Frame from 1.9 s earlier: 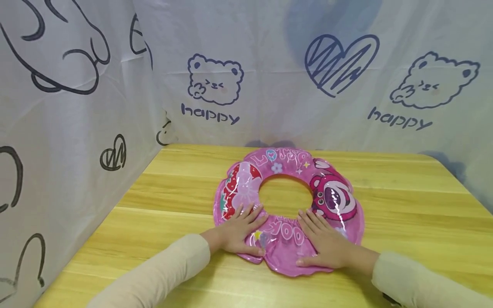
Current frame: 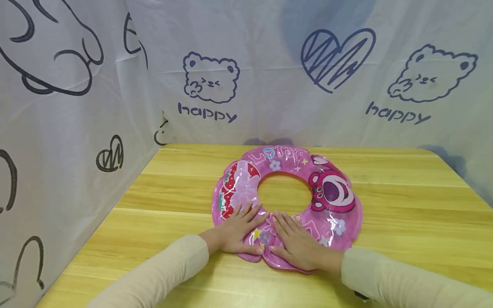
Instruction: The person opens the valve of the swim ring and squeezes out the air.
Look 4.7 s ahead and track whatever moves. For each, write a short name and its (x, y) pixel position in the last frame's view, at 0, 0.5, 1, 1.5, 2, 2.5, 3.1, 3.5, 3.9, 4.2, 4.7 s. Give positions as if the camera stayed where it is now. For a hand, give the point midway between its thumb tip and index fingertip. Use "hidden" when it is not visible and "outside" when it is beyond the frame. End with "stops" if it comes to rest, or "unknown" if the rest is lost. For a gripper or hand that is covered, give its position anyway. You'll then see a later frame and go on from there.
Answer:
pink inflatable swim ring: (287, 206) (287, 207) (287, 206) (281, 201) (278, 203) (275, 206) (279, 206) (284, 205) stops
right hand: (269, 228) (269, 228) (281, 219) (311, 207) (306, 217) (304, 198) (313, 214) (312, 224) (310, 231) (308, 232) (301, 219)

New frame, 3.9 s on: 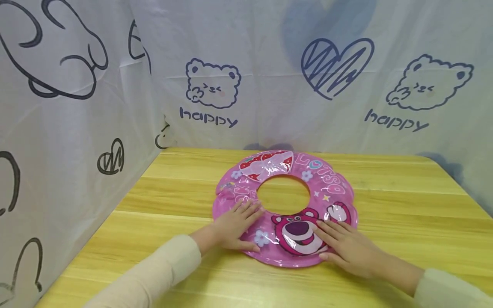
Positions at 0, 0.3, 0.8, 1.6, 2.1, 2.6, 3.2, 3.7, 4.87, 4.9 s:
left hand: (260, 225) (255, 222) (288, 226) (290, 233) (289, 236) (277, 230) (270, 224) (265, 225) (260, 219) (260, 219)
right hand: (309, 236) (308, 237) (300, 224) (297, 230) stops

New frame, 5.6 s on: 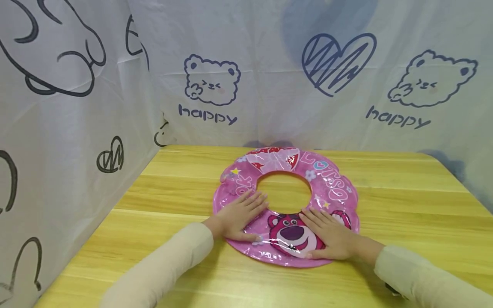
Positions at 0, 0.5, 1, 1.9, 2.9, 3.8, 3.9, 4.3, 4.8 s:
left hand: (263, 217) (282, 229) (279, 228) (266, 221) (263, 219) (260, 208) (258, 207) stops
right hand: (298, 229) (298, 229) (298, 229) (298, 226) (305, 214) (304, 207) (304, 203) (304, 199) (303, 198)

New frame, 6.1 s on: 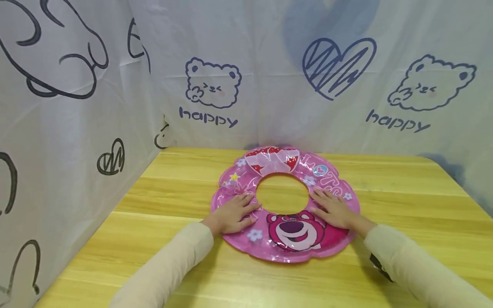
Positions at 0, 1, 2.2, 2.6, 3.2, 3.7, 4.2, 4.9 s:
right hand: (306, 197) (313, 196) (285, 224) (284, 228) (284, 229) (284, 229) (295, 226) (300, 218)

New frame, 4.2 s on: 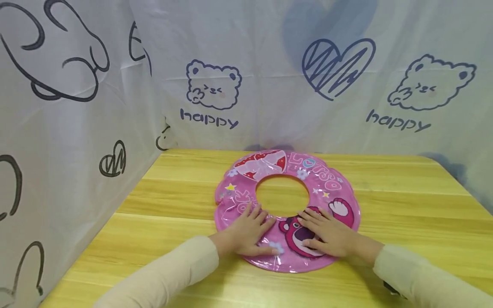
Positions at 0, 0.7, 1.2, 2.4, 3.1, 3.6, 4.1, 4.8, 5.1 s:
left hand: (273, 230) (283, 230) (292, 229) (234, 186) (244, 204) (247, 210) (251, 218) (246, 200) (246, 188)
right hand: (296, 226) (300, 218) (302, 208) (272, 227) (296, 226) (303, 225) (309, 225) (298, 227) (297, 229)

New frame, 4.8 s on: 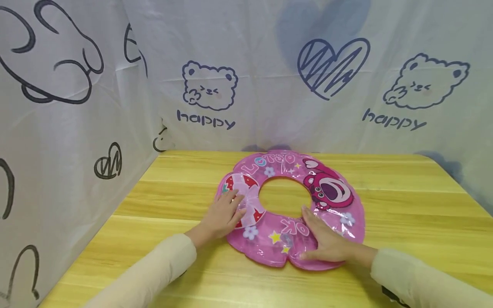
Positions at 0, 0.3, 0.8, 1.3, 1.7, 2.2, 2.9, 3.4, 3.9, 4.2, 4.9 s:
left hand: (244, 201) (243, 188) (245, 192) (248, 195) (249, 199) (256, 211) (266, 223) (274, 229) (278, 230) stops
right hand: (295, 226) (294, 229) (294, 231) (293, 231) (293, 231) (292, 232) (291, 232) (292, 232) (291, 232) (287, 235) (291, 239)

